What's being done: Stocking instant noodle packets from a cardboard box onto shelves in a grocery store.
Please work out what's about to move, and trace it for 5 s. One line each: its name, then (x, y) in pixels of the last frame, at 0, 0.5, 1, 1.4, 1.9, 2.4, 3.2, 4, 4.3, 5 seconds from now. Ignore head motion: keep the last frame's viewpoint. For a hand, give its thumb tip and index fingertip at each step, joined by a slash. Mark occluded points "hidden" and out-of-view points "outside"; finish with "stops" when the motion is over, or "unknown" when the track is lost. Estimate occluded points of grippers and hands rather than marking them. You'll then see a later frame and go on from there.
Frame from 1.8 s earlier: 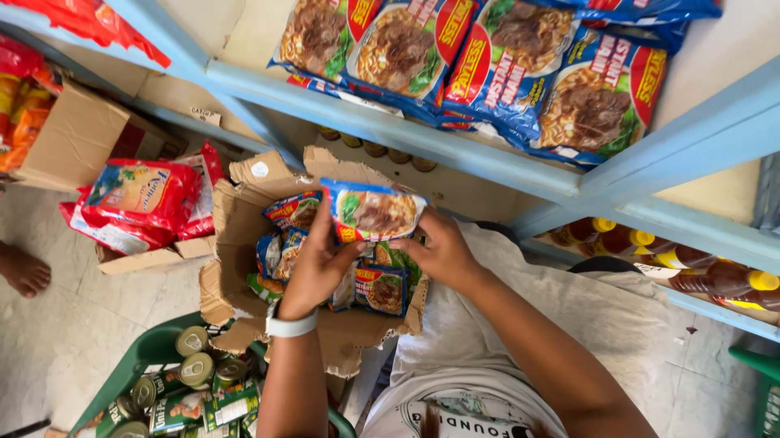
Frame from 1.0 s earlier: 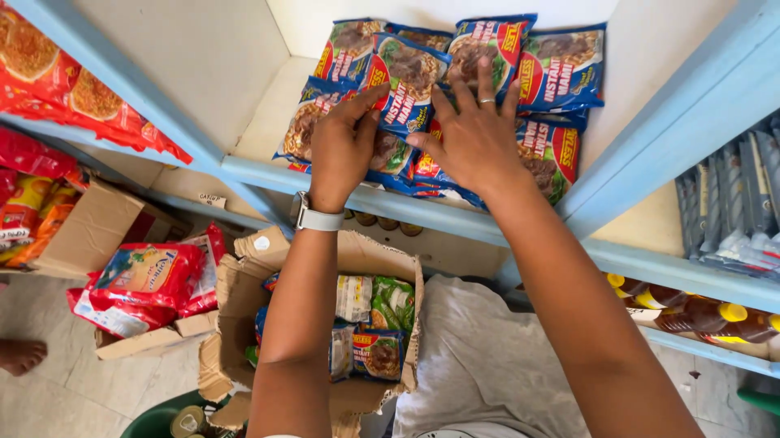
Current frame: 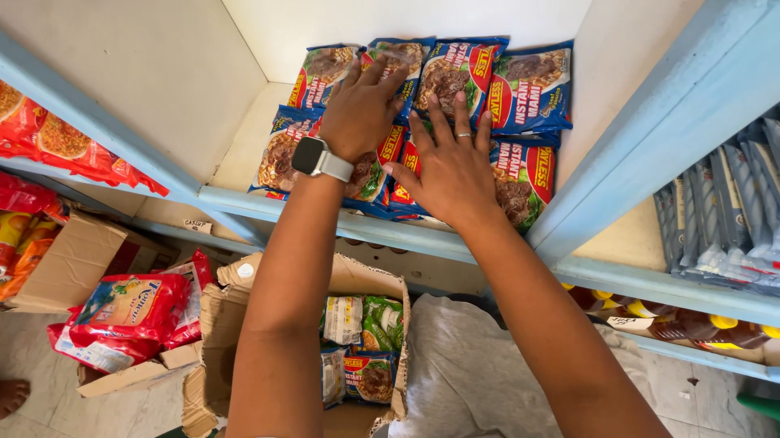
blue instant mami noodle packet: (397, 71) (401, 75) (382, 85) stops
blue instant mami noodle packet: (369, 376) (369, 376) (369, 376) (369, 376) (369, 376) (362, 373) (343, 320) (255, 181) (289, 135) (327, 78)
left hand: (398, 101)/(404, 68) (401, 105)/(410, 65) (293, 147)/(283, 131) (299, 153)/(287, 118) (340, 335)/(346, 335) (370, 368)/(359, 357) (335, 317)/(331, 304) (254, 203)/(209, 162) (264, 136)/(261, 121) (303, 69)/(304, 60)
right hand: (387, 164)/(416, 113) (391, 164)/(412, 118) (374, 231)/(382, 169) (375, 234)/(379, 173) (351, 355)/(348, 348) (368, 352)/(355, 331) (358, 347)/(357, 295) (318, 233)/(304, 153) (338, 220)/(338, 149) (345, 224)/(341, 160)

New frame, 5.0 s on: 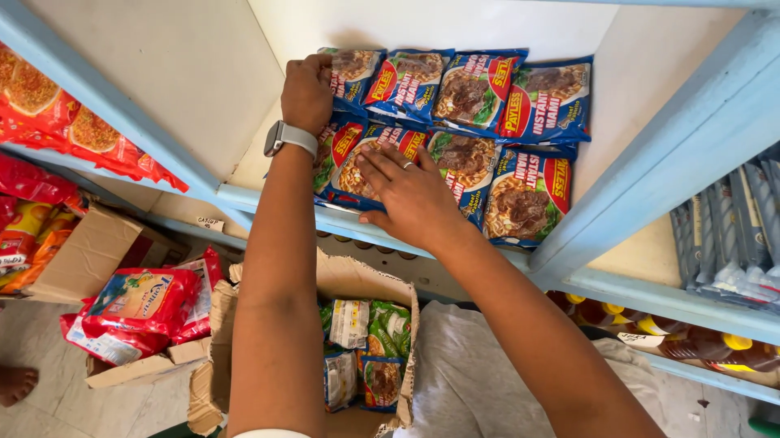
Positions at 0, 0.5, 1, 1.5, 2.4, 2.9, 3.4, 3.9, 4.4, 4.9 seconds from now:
blue instant mami noodle packet: (350, 77) (363, 65) (327, 114) stops
blue instant mami noodle packet: (340, 380) (340, 380) (340, 380) (340, 380) (344, 329) (353, 338) (360, 315) (472, 234) (521, 185) (541, 181)
left hand: (327, 68)/(327, 59) (359, 51)/(356, 42) (360, 77)/(343, 34) (331, 341)/(331, 331) (353, 328)/(351, 326) (326, 311)/(321, 300) (313, 303)/(313, 292) (433, 267)/(431, 244) (489, 208)/(483, 198) (523, 184)/(526, 158)
right hand: (363, 221)/(362, 157) (365, 219)/(364, 156) (364, 220)/(361, 156) (345, 344)/(330, 318) (360, 369)/(362, 312) (369, 341)/(368, 325) (375, 343)/(370, 320) (500, 277)/(471, 255) (507, 294)/(488, 249) (494, 290)/(470, 261)

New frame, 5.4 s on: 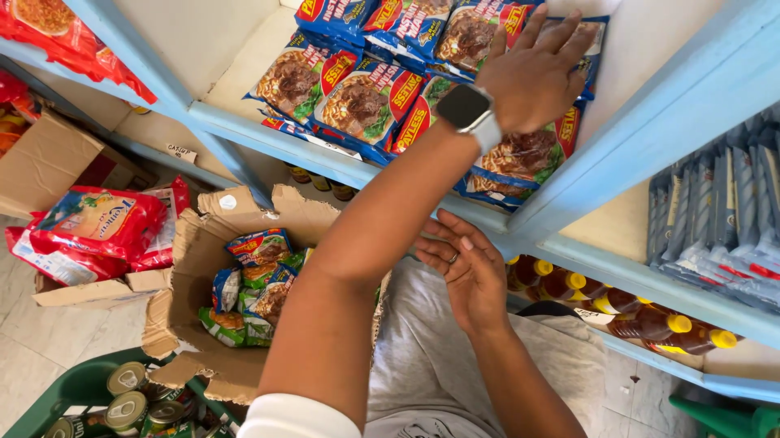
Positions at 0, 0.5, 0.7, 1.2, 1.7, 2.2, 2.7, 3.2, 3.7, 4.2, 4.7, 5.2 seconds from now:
blue instant mami noodle packet: (275, 292) (275, 292) (275, 292) (275, 292) (302, 291) (319, 266) (331, 252) (351, 235) (414, 161) (428, 111) (440, 104) (441, 105)
left hand: (579, 85)/(591, 37) (583, 91)/(605, 62) (569, 67)/(581, 30) (314, 260)/(310, 258) (313, 291)/(288, 270) (324, 271)/(316, 254) (347, 278)/(315, 224) (364, 278)/(314, 189) (397, 188)/(394, 154) (402, 132)/(413, 105) (465, 102)/(468, 67) (466, 97)/(470, 67)
right hand: (467, 240)/(442, 215) (419, 251)/(405, 246) (352, 300)/(350, 287) (343, 330)/(357, 321) (343, 313)/(350, 311) (343, 291)/(347, 256) (375, 283)/(369, 246) (401, 275)/(405, 243) (431, 242)/(458, 183) (419, 184)/(436, 126) (437, 168)/(469, 105) (431, 168)/(469, 103)

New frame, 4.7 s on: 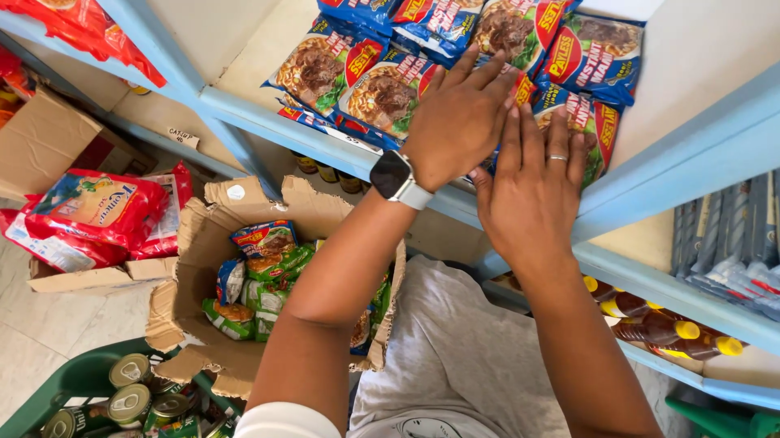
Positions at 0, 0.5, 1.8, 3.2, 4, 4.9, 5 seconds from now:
blue instant mami noodle packet: (490, 107) (489, 107) (476, 116) stops
blue instant mami noodle packet: (230, 281) (230, 281) (257, 271) (349, 269) (365, 200) (402, 94) (395, 110)
left hand: (508, 105)/(512, 68) (509, 100)/(513, 68) (279, 278)/(268, 271) (336, 245)/(334, 247) (318, 187)/(292, 157) (384, 107)/(376, 94) (394, 83)/(394, 62)
right hand: (474, 172)/(514, 109) (469, 173)/(517, 107) (330, 319)/(322, 297) (358, 304)/(354, 276) (374, 242)/(375, 233) (438, 174)/(461, 118) (444, 165)/(473, 98)

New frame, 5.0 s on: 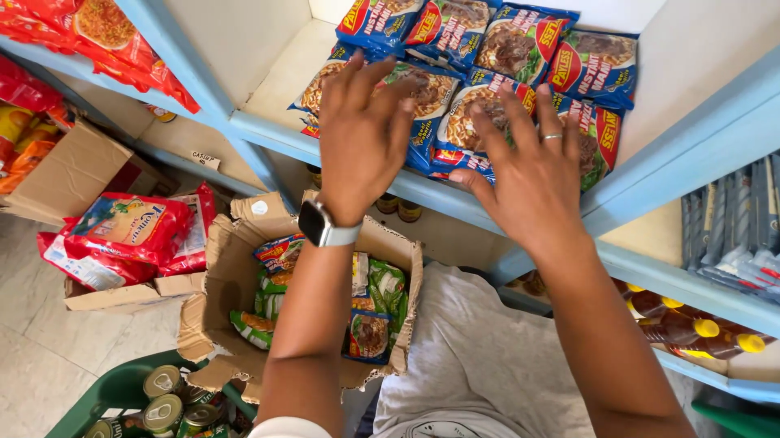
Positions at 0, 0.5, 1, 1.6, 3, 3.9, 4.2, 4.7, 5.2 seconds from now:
blue instant mami noodle packet: (360, 275) (360, 275) (360, 275) (360, 275) (372, 291) (374, 282) (381, 243) (348, 163) (339, 70)
left hand: (403, 99)/(401, 81) (437, 112)/(442, 76) (412, 129)/(418, 102) (369, 290)/(367, 284) (372, 277)/(372, 267) (353, 248)/(355, 239) (364, 271)/(324, 227) (337, 201)/(335, 180) (316, 107)/(333, 72)
right hand: (453, 174)/(478, 110) (454, 184)/(477, 119) (395, 220)/(410, 139) (373, 328)/(369, 295) (370, 313)/(382, 281) (383, 299)/(376, 274) (388, 272)/(388, 244) (365, 220)/(368, 163) (400, 146)/(408, 82)

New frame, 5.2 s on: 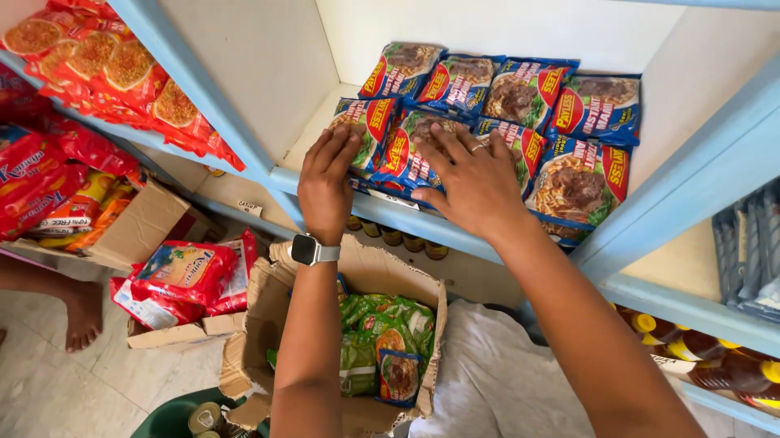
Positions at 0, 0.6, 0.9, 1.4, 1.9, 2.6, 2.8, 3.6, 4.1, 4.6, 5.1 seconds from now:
blue instant mami noodle packet: (362, 131) (383, 129) (386, 127) (371, 139) stops
blue instant mami noodle packet: (312, 284) (312, 284) (312, 284) (312, 284) (312, 284) (324, 288) (327, 291) (394, 296) (393, 301) (394, 326) (391, 305)
left hand: (342, 163)/(356, 134) (396, 113)/(395, 101) (408, 119)/(398, 100) (378, 95)/(379, 75) (280, 249)/(287, 246) (312, 299)/(309, 298) (329, 308)/(317, 311) (381, 327)/(377, 320) (364, 304)/(357, 288) (389, 311)/(388, 308) (357, 282)/(362, 282)
right hand: (415, 195)/(421, 139) (424, 191)/(431, 139) (419, 201)/(432, 138) (400, 334)/(388, 291) (409, 369)/(412, 372) (395, 375)/(401, 352) (396, 375)/(402, 354) (406, 323)/(415, 290) (403, 328)/(408, 300) (406, 323)/(404, 323) (405, 328)/(403, 305)

